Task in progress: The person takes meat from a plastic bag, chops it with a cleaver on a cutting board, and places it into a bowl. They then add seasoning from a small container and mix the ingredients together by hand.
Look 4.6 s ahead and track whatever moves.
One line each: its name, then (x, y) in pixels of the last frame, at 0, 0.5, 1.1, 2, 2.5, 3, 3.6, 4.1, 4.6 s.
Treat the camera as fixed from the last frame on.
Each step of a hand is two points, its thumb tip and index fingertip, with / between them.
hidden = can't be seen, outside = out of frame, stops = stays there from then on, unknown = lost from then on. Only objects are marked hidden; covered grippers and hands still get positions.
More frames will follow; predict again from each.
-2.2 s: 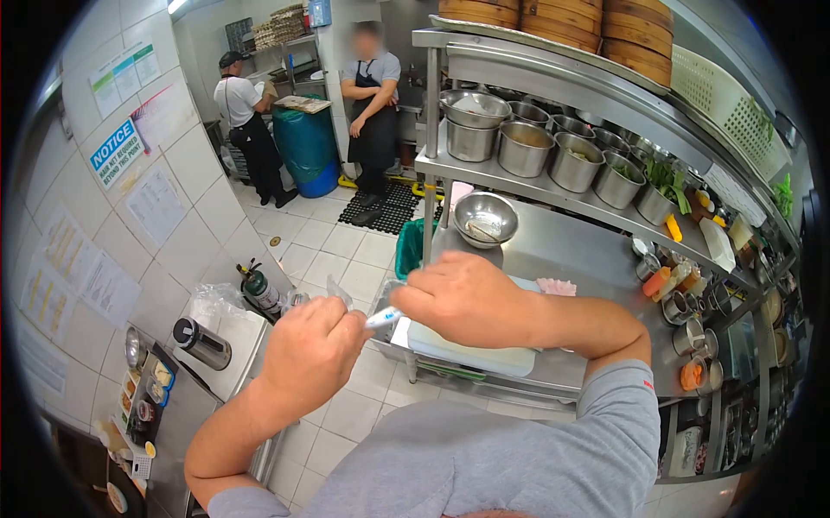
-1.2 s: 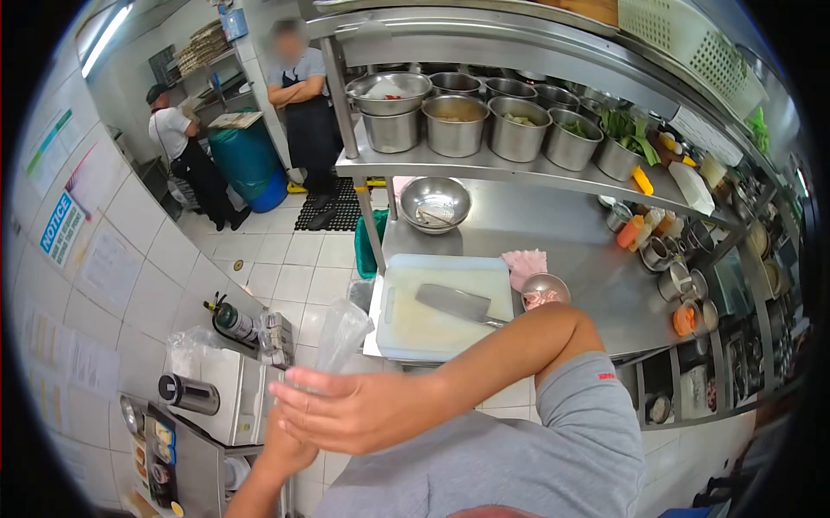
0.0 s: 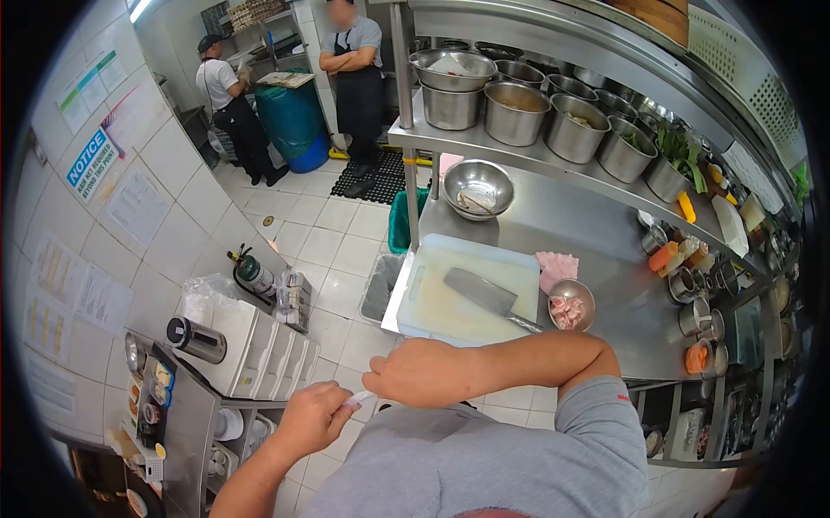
small clear plastic bag with food: (358, 398) (362, 384) (387, 360) (294, 214) (279, 212) (284, 244) (300, 260) (283, 263) (270, 267)
left hand: (357, 406)/(349, 402) (367, 386)/(355, 381) (382, 371)/(378, 378) (301, 219)/(300, 224) (278, 222)/(278, 213) (281, 246)/(283, 237) (298, 263)/(299, 257) (289, 260)/(287, 254) (275, 266)/(270, 260)
right hand: (387, 392)/(390, 380) (376, 386)/(382, 369) (398, 339)/(405, 337) (297, 227)/(296, 222) (285, 219)/(289, 228) (283, 242)/(284, 233) (302, 260)/(303, 259) (284, 263)/(287, 262) (272, 260)/(277, 260)

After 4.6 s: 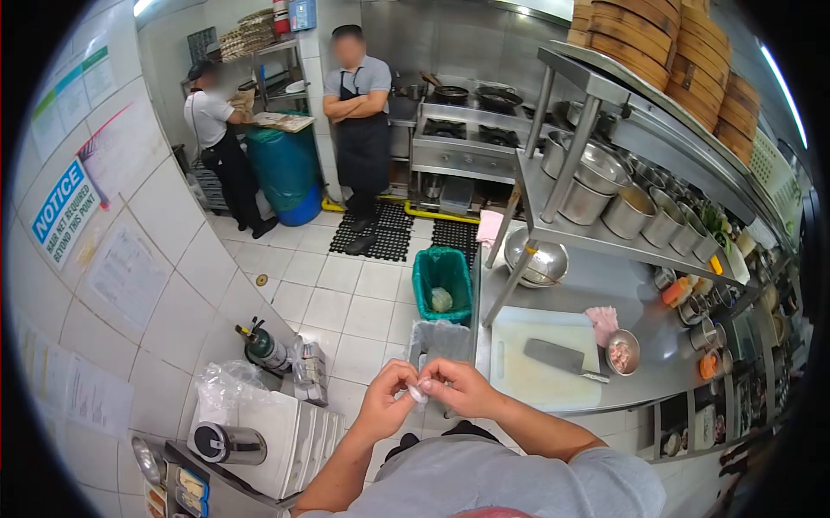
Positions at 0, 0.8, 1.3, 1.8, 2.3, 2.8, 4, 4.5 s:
small clear plastic bag with food: (416, 394) (445, 375) (437, 380) (394, 354) (388, 371) (389, 371) (417, 380) (423, 385)
left hand: (420, 391)/(412, 384) (443, 383)/(433, 381) (442, 388)/(441, 388) (378, 345)/(397, 347) (382, 364)/(395, 362) (383, 366)/(394, 362) (417, 383)/(418, 381) (426, 388)/(426, 384)
right hand: (423, 387)/(422, 384) (446, 362)/(446, 360) (441, 371)/(438, 366) (412, 380)/(415, 355) (402, 372)/(400, 369) (397, 378)/(395, 378) (421, 387)/(424, 393) (428, 390)/(430, 393)

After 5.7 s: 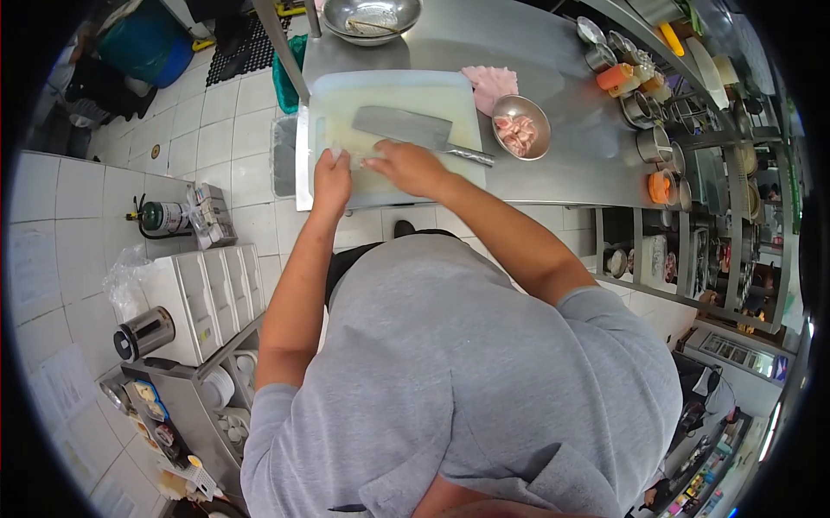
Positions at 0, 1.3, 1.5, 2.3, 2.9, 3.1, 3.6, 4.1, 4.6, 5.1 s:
small clear plastic bag with food: (350, 158) (344, 173) (346, 171) (352, 173) (349, 176) (352, 172) (351, 171) (344, 175) (338, 189) (352, 182)
steel cleaver: (412, 129) (391, 170) (393, 158) (407, 164) (399, 192) (406, 173) (410, 174) (403, 183) (399, 191) (438, 180)
left hand: (344, 153)/(348, 156) (346, 186)/(340, 177) (345, 187)/(341, 180) (347, 187)/(343, 186) (349, 188)/(345, 185) (348, 187)/(344, 184) (347, 187)/(343, 184) (343, 190)/(340, 184) (339, 200)/(336, 185) (349, 201)/(347, 187)
right hand: (375, 161)/(382, 152) (386, 239)/(384, 206) (382, 237)/(383, 203) (399, 240)/(403, 205) (401, 253)/(402, 220) (402, 246)/(409, 210) (403, 252)/(406, 216) (398, 253)/(402, 219) (391, 254)/(398, 218) (438, 230)/(442, 201)

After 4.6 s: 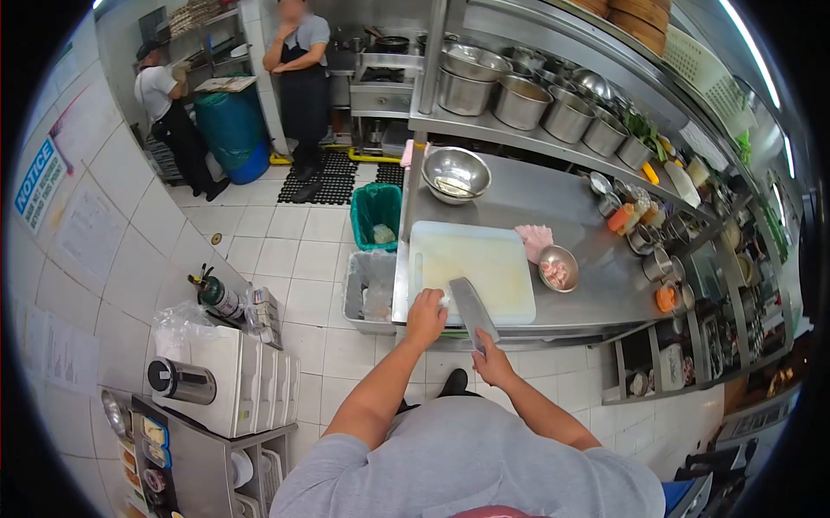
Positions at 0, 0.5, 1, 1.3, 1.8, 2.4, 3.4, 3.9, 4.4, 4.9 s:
small clear plastic bag with food: (445, 300) (454, 297) (473, 296) (467, 293) (468, 294) (465, 298) (465, 302) (468, 303) (464, 303) (458, 310)
steel cleaver: (475, 315) (505, 309) (516, 305) (514, 305) (509, 306) (499, 295) (497, 309) (502, 309) (494, 297) (491, 309)
left hand: (443, 309)/(444, 297) (450, 311)/(450, 301) (465, 308)/(468, 302) (459, 299)/(461, 295) (458, 301)/(460, 299) (462, 306)/(460, 298) (465, 308)/(464, 301) (463, 308)/(459, 305) stops
right hand: (474, 355)/(480, 330) (509, 338)/(511, 318) (522, 336)/(519, 313) (518, 335)/(517, 311) (518, 339)/(516, 317) (505, 329)/(504, 306) (508, 338)/(504, 316) (515, 337)/(510, 317) (507, 332)/(502, 310) (502, 337)/(497, 316)

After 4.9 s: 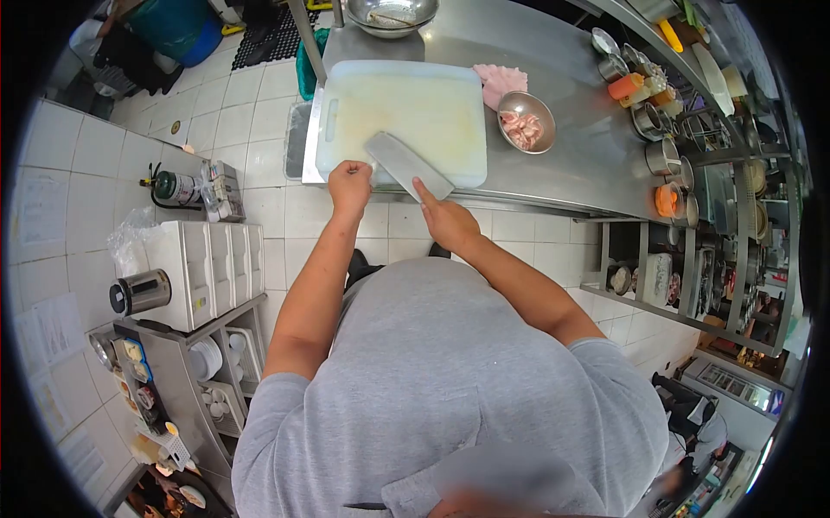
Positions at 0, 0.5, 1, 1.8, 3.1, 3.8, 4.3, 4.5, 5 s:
steel cleaver: (410, 167) (421, 165) (432, 161) (413, 163) (408, 166) (417, 169) (419, 148) (419, 164) (424, 151)
right hand: (424, 205)/(419, 177) (434, 208)/(431, 178) (443, 208)/(440, 179) (430, 206)/(423, 176) (428, 203)/(423, 177) (433, 209)/(430, 180) (431, 200)/(431, 168) (433, 205)/(430, 177) (437, 205)/(434, 177)

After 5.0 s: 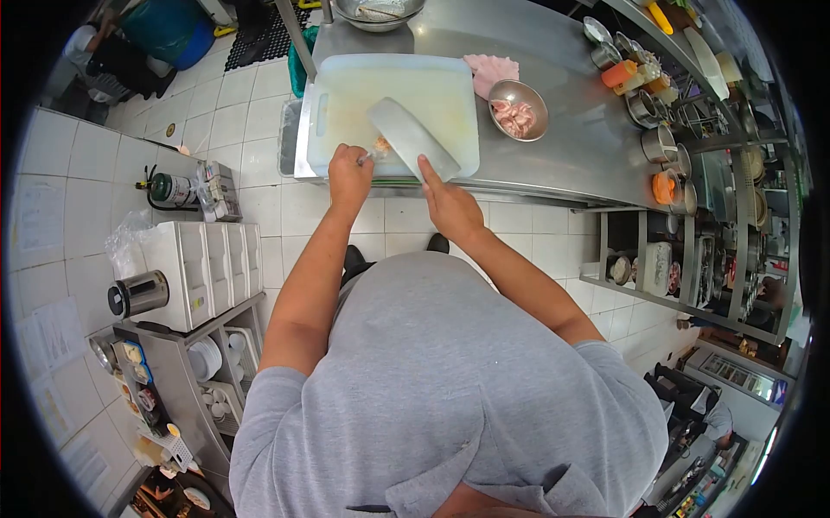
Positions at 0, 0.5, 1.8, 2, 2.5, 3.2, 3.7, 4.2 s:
steel cleaver: (414, 140) (419, 156) (421, 161) (423, 140) (417, 161) (414, 156) (425, 134) (421, 158)

